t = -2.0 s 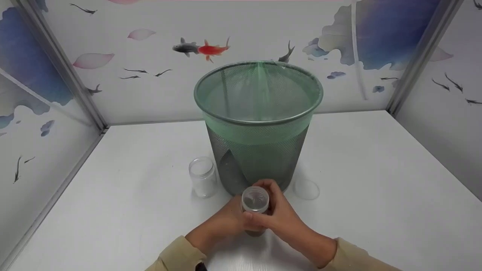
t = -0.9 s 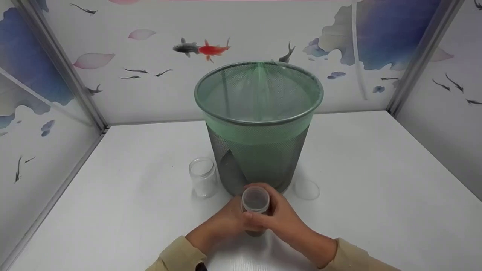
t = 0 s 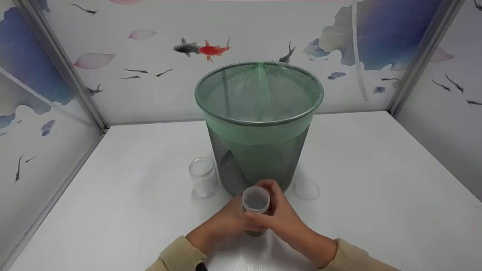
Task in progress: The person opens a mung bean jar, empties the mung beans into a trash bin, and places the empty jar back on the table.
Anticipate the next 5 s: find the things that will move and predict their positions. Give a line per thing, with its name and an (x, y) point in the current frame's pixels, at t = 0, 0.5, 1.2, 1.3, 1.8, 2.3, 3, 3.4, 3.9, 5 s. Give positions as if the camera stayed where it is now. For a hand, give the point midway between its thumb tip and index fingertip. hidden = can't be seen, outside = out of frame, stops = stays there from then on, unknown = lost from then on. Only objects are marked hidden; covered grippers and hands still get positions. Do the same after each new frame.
translucent plastic jar lid: (256, 199) (256, 199) (255, 198) (255, 198) (255, 199) (255, 198) (260, 193) (267, 187) (272, 190) (288, 226)
right hand: (254, 198) (252, 199) (250, 198) (252, 199) (254, 199) (252, 196) (257, 189) (264, 184) (264, 189) (290, 232)

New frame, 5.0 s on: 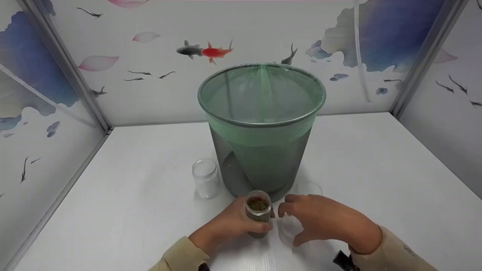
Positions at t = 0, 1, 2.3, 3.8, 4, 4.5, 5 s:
clear jar of mung beans: (258, 215) (258, 215) (258, 214) (258, 214) (259, 215) (268, 217) (253, 198)
translucent plastic jar lid: (290, 227) (292, 214) stops
left hand: (274, 218) (275, 217) (274, 219) (275, 218) (277, 218) (287, 223) (274, 201)
right hand: (293, 233) (293, 222) (305, 140) (296, 125) stops

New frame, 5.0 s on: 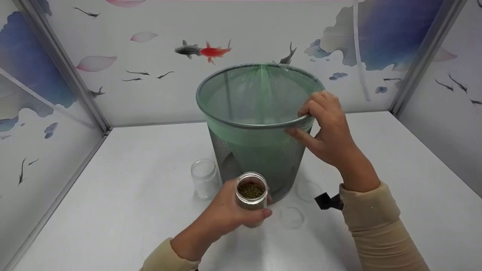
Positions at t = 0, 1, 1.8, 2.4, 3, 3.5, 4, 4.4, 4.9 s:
clear jar of mung beans: (252, 199) (168, 108) (190, 59) (199, 66) (202, 68) stops
left hand: (273, 202) (189, 102) (202, 67) (210, 71) (216, 67) stops

